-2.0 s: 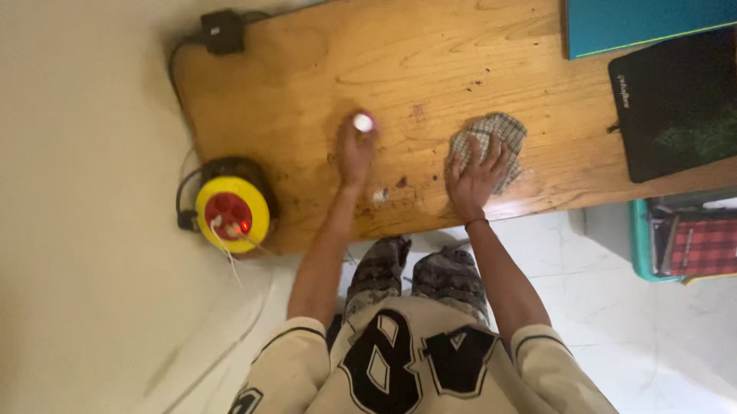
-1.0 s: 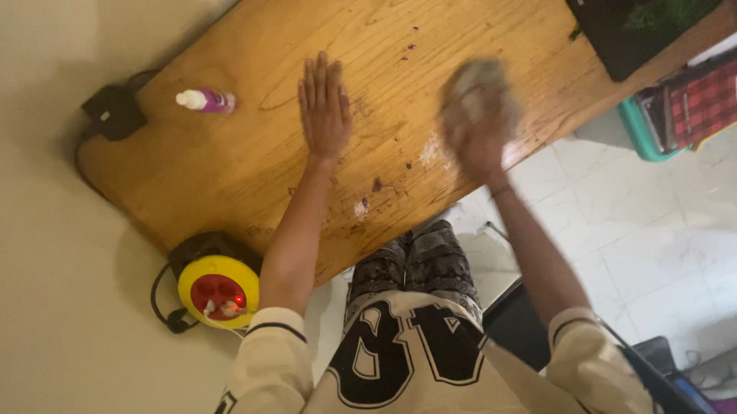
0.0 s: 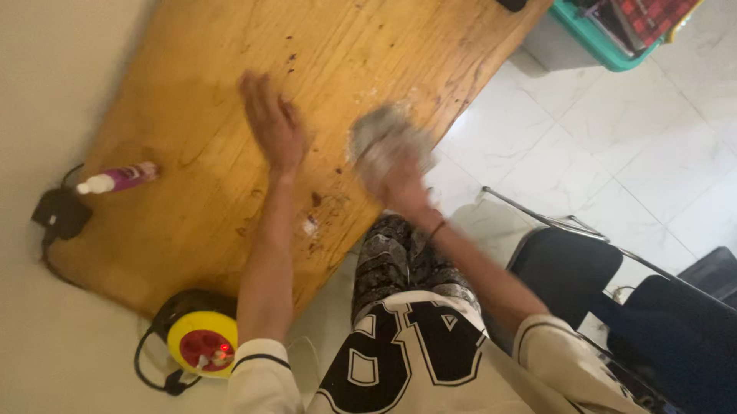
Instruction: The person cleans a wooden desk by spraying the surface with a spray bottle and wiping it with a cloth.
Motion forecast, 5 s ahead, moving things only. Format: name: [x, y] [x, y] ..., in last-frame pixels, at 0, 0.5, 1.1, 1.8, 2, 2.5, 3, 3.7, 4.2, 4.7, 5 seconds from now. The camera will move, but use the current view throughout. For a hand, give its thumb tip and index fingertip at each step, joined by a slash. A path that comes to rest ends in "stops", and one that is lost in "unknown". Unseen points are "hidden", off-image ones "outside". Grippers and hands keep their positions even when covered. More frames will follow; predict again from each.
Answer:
grey checkered cloth: [390, 147] [503, 41] [434, 88] [408, 111] [453, 17] [402, 147] [414, 128] [428, 66] [426, 78] [419, 118] [431, 85]
left hand: [282, 94]/[264, 70] [345, 67]/[332, 43] [346, 66]/[336, 41] [342, 65]/[331, 41] [341, 67]/[329, 44] [363, 88]/[357, 55] [370, 103]/[361, 64] [367, 97]/[372, 66] [369, 89]/[374, 57] stops
right hand: [368, 169]/[379, 136] [467, 57]/[480, 29] [421, 131]/[417, 92] [390, 144]/[395, 113] [420, 48]/[430, 13] [374, 154]/[383, 126] [377, 136]/[388, 109] [387, 69]/[403, 46] [393, 82]/[407, 59] [380, 132]/[400, 108] [390, 95]/[407, 67]

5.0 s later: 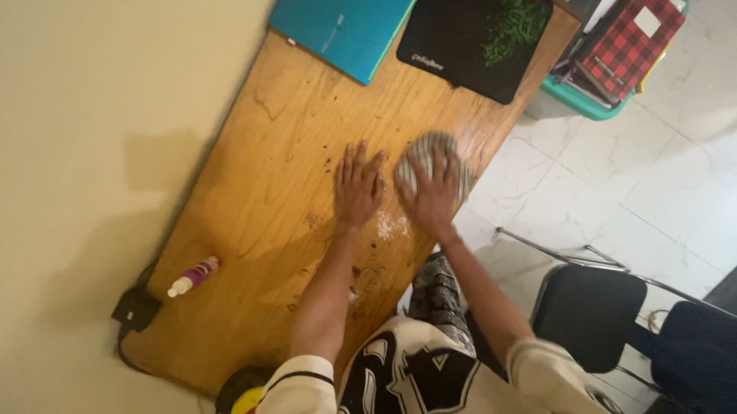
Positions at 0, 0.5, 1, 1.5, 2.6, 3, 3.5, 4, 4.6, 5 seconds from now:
grey checkered cloth: [433, 168] [439, 179] [435, 98] [445, 140] [422, 122] [440, 142] [429, 133] [417, 145] [418, 152] [429, 234]
left hand: [380, 176]/[382, 151] [382, 168]/[378, 142] [388, 162]/[381, 135] [386, 155]/[378, 128] [385, 150]/[376, 123] [385, 152]/[376, 124] [376, 142]/[367, 114] [375, 170]/[367, 144] [371, 174]/[363, 149] [372, 178]/[365, 154]
right hand: [398, 180]/[409, 157] [406, 201]/[410, 175] [403, 127]/[406, 95] [415, 167]/[415, 141] [392, 154]/[394, 127] [410, 167]/[412, 140] [402, 162]/[406, 135] [381, 164]/[392, 134] [382, 166]/[396, 139] [393, 246]/[406, 223]

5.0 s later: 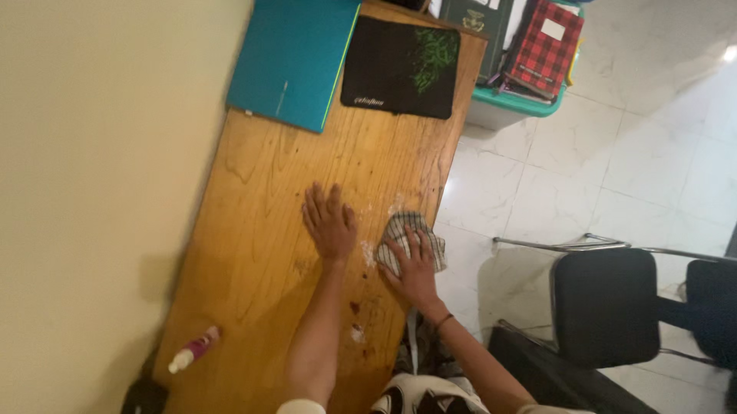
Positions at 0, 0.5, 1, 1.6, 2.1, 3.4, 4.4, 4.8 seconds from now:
grey checkered cloth: [410, 244] [396, 168] [396, 147] [438, 237] [478, 132] [490, 112] [451, 170] [415, 217]
left hand: [346, 204]/[334, 185] [344, 209]/[332, 190] [350, 210]/[339, 190] [414, 199]/[415, 176] [429, 177]/[431, 155] [433, 179]/[435, 160] [406, 162]/[397, 143] [338, 239]/[326, 221]
right hand: [380, 264]/[387, 239] [366, 188]/[372, 161] [369, 169]/[371, 143] [419, 249]/[438, 229] [463, 126]/[466, 107] [471, 110]/[505, 86] [429, 173]/[447, 149] [385, 236]/[396, 200]

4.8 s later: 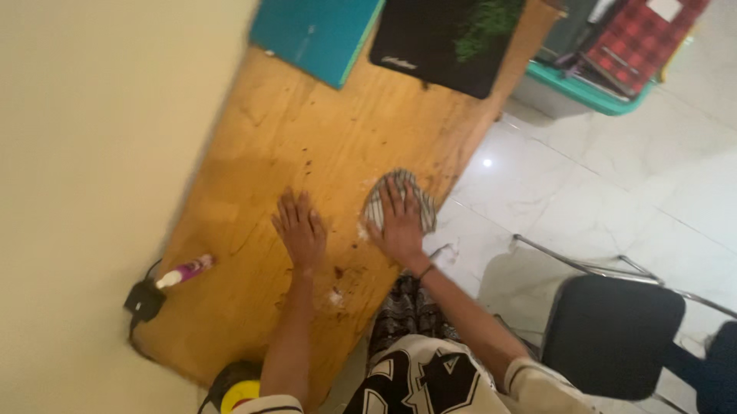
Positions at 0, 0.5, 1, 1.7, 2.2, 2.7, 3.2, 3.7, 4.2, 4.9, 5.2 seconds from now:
small purple and white spray bottle: [187, 271] [187, 271] [187, 271] [187, 271] [187, 271] [187, 271] [169, 259] [219, 195] [197, 197] [275, 66] [305, 90]
grey checkered cloth: [400, 205] [372, 195] [344, 152] [322, 122] [278, 79] [355, 139] [342, 137] [361, 143] [369, 140] [385, 53] [401, 32]
left hand: [317, 212]/[308, 192] [310, 205]/[298, 183] [299, 196]/[287, 173] [301, 188]/[281, 168] [302, 180]/[275, 165] [302, 183]/[275, 172] [187, 244]/[143, 274] [205, 185]/[212, 170] [198, 170]/[175, 133] [295, 68]/[260, 53] [323, 96]/[290, 82]
right hand: [365, 219]/[384, 184] [346, 222]/[350, 185] [328, 177]/[326, 141] [318, 158]/[300, 121] [266, 112]/[252, 75] [349, 175]/[332, 140] [333, 172]/[319, 134] [346, 172]/[334, 137] [360, 153]/[349, 128] [388, 91]/[360, 71] [408, 76]/[382, 49]

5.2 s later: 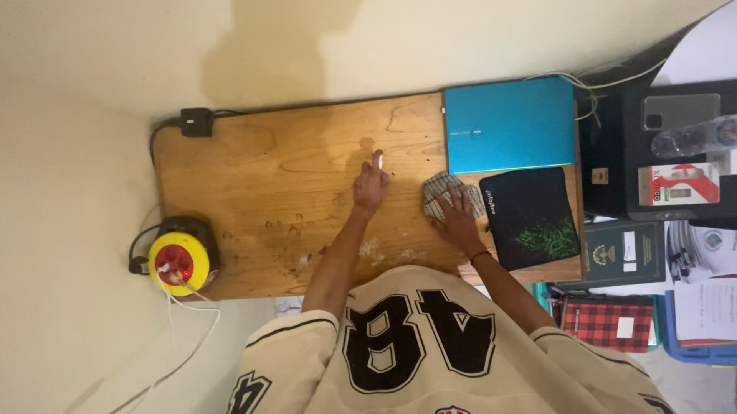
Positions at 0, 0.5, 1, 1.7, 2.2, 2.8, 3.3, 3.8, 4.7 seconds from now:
small purple and white spray bottle: [380, 167] [390, 153] [387, 147] [387, 138] [349, 155] [248, 144] [242, 136] stops
grey checkered cloth: [451, 198] [451, 196] [456, 197] [455, 196] [445, 201] [414, 214] [408, 211] [398, 137] [390, 96]
left hand: [383, 173]/[378, 148] [393, 160]/[390, 136] [388, 159]/[383, 128] [393, 142]/[387, 120] [361, 159]/[351, 132] [273, 158]/[259, 141] [278, 178]/[255, 166] [330, 142]/[327, 121] [325, 125]/[328, 106]
right hand: [429, 218]/[435, 192] [432, 217]/[436, 193] [433, 216]/[437, 193] [434, 216]/[438, 193] [424, 216]/[430, 193] [391, 222]/[406, 202] [382, 218]/[397, 201] [370, 145]/[383, 124] [361, 103]/[377, 82]

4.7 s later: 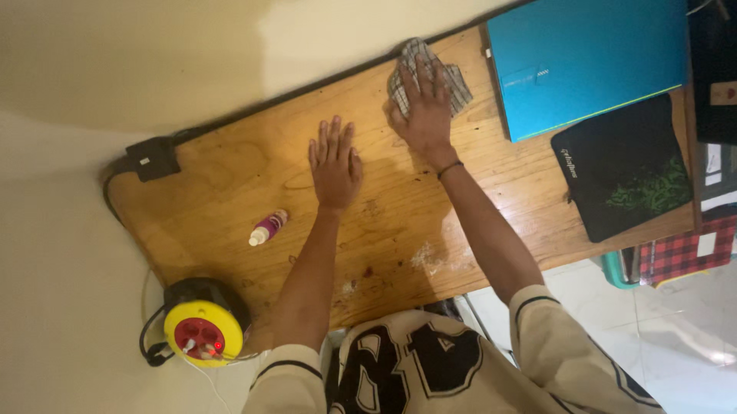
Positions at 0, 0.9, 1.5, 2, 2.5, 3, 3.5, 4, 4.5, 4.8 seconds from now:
grey checkered cloth: [427, 83] [441, 184] [417, 201] [404, 167] [466, 213] [418, 239] [481, 163] [455, 149] [469, 78] [472, 158]
left hand: [352, 150]/[349, 123] [353, 151]/[351, 123] [352, 153]/[348, 127] [345, 157]/[341, 130] [348, 158]/[344, 130] [349, 154]/[346, 127] [355, 155]/[351, 129] [467, 172]/[466, 143] [489, 103]/[478, 75] [488, 181]/[483, 164]
right hand: [390, 103]/[404, 67] [411, 203]/[411, 175] [391, 228]/[388, 197] [371, 186]/[376, 155] [434, 217]/[451, 197] [390, 252]/[400, 233] [445, 167]/[467, 151] [524, 172]/[525, 159] [521, 175]/[531, 151] [522, 175]/[529, 151]

